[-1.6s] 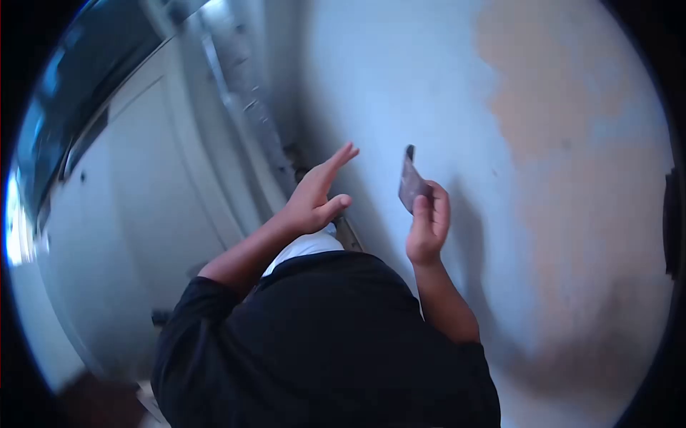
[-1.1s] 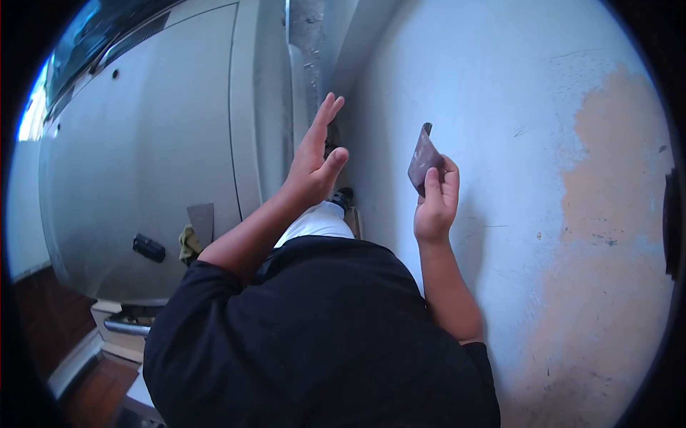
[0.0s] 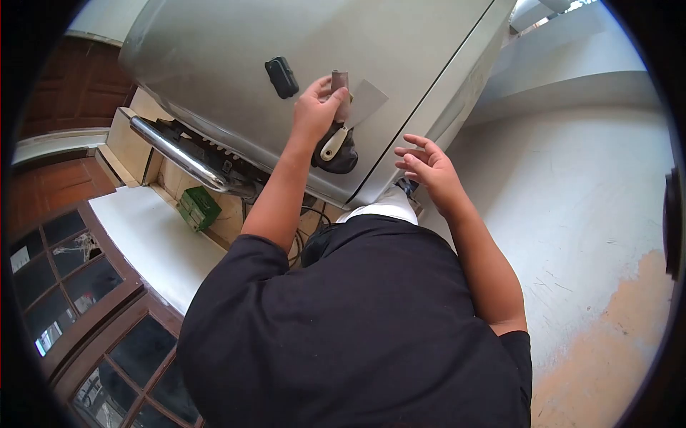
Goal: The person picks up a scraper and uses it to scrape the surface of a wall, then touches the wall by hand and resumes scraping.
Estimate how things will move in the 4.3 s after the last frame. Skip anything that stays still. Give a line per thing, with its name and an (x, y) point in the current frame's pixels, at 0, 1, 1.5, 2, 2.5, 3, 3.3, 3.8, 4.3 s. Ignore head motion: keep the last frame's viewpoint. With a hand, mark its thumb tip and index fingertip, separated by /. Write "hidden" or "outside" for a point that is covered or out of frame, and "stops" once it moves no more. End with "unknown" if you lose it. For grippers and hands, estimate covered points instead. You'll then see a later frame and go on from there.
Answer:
folded piece of sandpaper: (340, 90) (351, 79) (351, 79) hidden hidden hidden hidden hidden hidden
metal scraper with cream handle: (353, 120) (357, 115) (501, 236) (588, 346) hidden (635, 359) (627, 366) (636, 357) hidden
left hand: (346, 88)/(334, 78) (358, 132)/(348, 124) (501, 267)/(513, 262) (632, 298)/(635, 295) unknown
right hand: (406, 156)/(403, 137) (464, 169)/(453, 158) (516, 274)/(521, 259) (594, 375)/(616, 365) unknown

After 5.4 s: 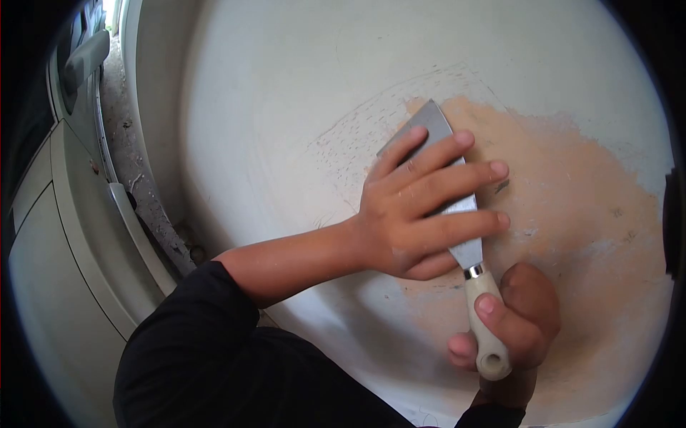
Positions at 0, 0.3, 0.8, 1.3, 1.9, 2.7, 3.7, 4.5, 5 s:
metal scraper with cream handle: (461, 227) (457, 243) (449, 235) (448, 230) (452, 232) (451, 225) (446, 242) (432, 234) (439, 243)
left hand: (469, 244)/(493, 225) (471, 259)/(488, 232) (477, 271)/(465, 232) (478, 269)/(463, 233) (481, 264)/(468, 233) (480, 247)/(466, 220) (470, 273)/(465, 244) (468, 264)/(457, 232) (468, 277)/(462, 238)
right hand: (431, 357)/(480, 322) (418, 359)/(470, 327) (407, 348)/(455, 314) (402, 361)/(455, 325) (403, 350)/(455, 327) (408, 334)/(462, 307) (394, 366)/(455, 322) (379, 356)/(425, 317) (401, 353)/(437, 322)

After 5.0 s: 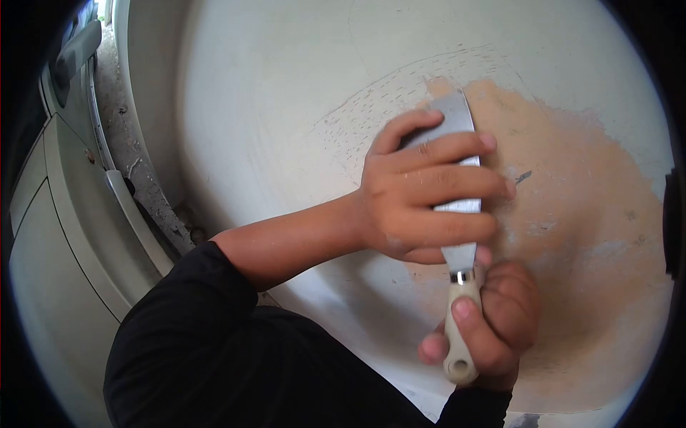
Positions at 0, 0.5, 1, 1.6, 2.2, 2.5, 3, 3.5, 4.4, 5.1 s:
metal scraper with cream handle: (457, 230) (455, 222) (465, 226) (461, 213) (453, 220) (441, 221) (449, 233) (452, 221) (456, 223) (567, 300)
left hand: (484, 265)/(479, 225) (488, 250)/(482, 219) (487, 244)/(486, 216) (485, 220)/(486, 205) (475, 235)/(477, 219) (470, 225)/(468, 210) (473, 237)/(470, 220) (476, 236)/(478, 214) (474, 221)/(478, 207) (428, 221)/(473, 145)
right hand: (416, 343)/(454, 312) (414, 339)/(455, 314) (418, 329)/(461, 314) (425, 337)/(466, 305) (408, 331)/(456, 301) (393, 327)/(440, 301) (392, 339)/(442, 313) (401, 342)/(454, 304) (407, 309)/(448, 297) (517, 321)/(563, 330)

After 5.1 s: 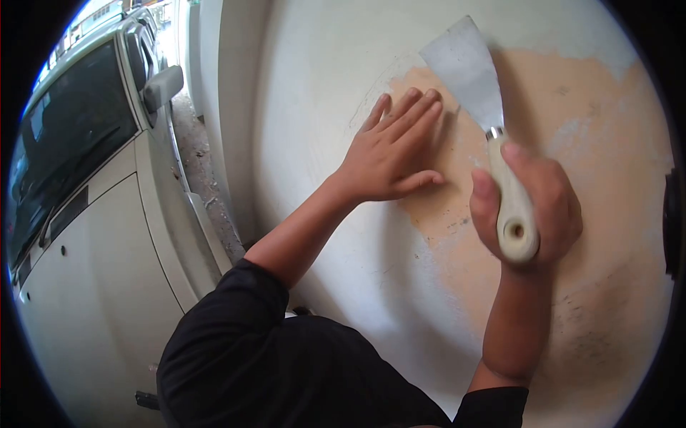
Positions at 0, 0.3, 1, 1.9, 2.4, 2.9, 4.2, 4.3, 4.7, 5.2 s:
metal scraper with cream handle: (490, 120) (463, 135) (452, 127) (427, 175) (431, 171) (438, 179) (430, 172) (429, 175) (413, 169) (396, 156)
left hand: (435, 174)/(437, 103) (384, 111)/(340, 78) (369, 215)/(344, 156) (424, 172)/(436, 167) (437, 173)/(451, 159) (432, 186)/(445, 180) (427, 182)/(438, 174) (426, 184)/(436, 177) (394, 171)/(416, 153) (405, 141)/(391, 96)
right hand: (478, 166)/(510, 145) (457, 161)/(474, 142) (457, 167)/(473, 137) (434, 220)/(456, 206) (446, 217)/(463, 200) (452, 235)/(468, 215) (435, 218)/(452, 204) (432, 218)/(449, 205) (416, 195)/(428, 193) (372, 226)/(400, 187)

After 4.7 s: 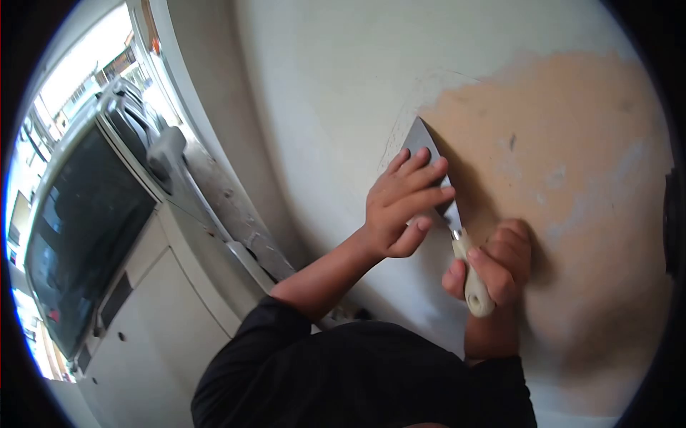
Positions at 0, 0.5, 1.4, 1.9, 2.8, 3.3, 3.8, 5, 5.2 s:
metal scraper with cream handle: (449, 214) (427, 203) (451, 177) (451, 167) (464, 188) (473, 192) (474, 192) (473, 187) (474, 184)
left hand: (428, 213)/(448, 187) (432, 179)/(401, 121) (448, 164)/(410, 99) (446, 131)/(404, 109) (440, 124)/(408, 87) (461, 145)/(425, 106) (475, 147)/(437, 110) (458, 128)/(433, 99) (465, 131)/(439, 101)
right hand: (458, 252)/(472, 251) (416, 290)/(438, 244) (437, 271)/(476, 251) (442, 284)/(484, 260) (480, 253)/(509, 233) (479, 251)/(504, 248) (480, 248)/(509, 257) stops

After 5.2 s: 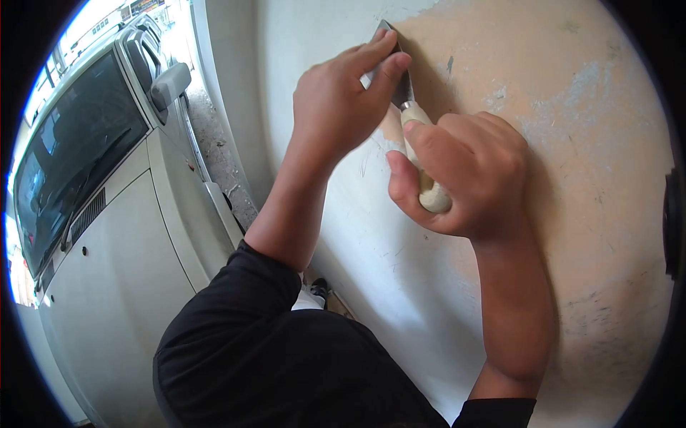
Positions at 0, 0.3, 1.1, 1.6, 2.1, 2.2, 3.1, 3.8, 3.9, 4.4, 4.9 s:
left hand: (409, 63)/(396, 42) (402, 60)/(393, 42) (412, 65)/(400, 37) (403, 54)/(391, 36) (408, 62)/(397, 38) (413, 65)/(402, 42) (411, 59)/(399, 36) (401, 52)/(392, 32) (406, 59)/(399, 34) (401, 55)/(391, 31) (404, 61)/(396, 34)
right hand: (400, 155)/(433, 174) (407, 154)/(437, 171) (417, 153)/(424, 139) (410, 150)/(418, 138) (412, 166)/(419, 156) (411, 163)/(418, 154) (411, 157)/(415, 149) (408, 150)/(410, 139) (409, 157)/(409, 144) (406, 143)/(407, 132) (416, 159)/(410, 144)

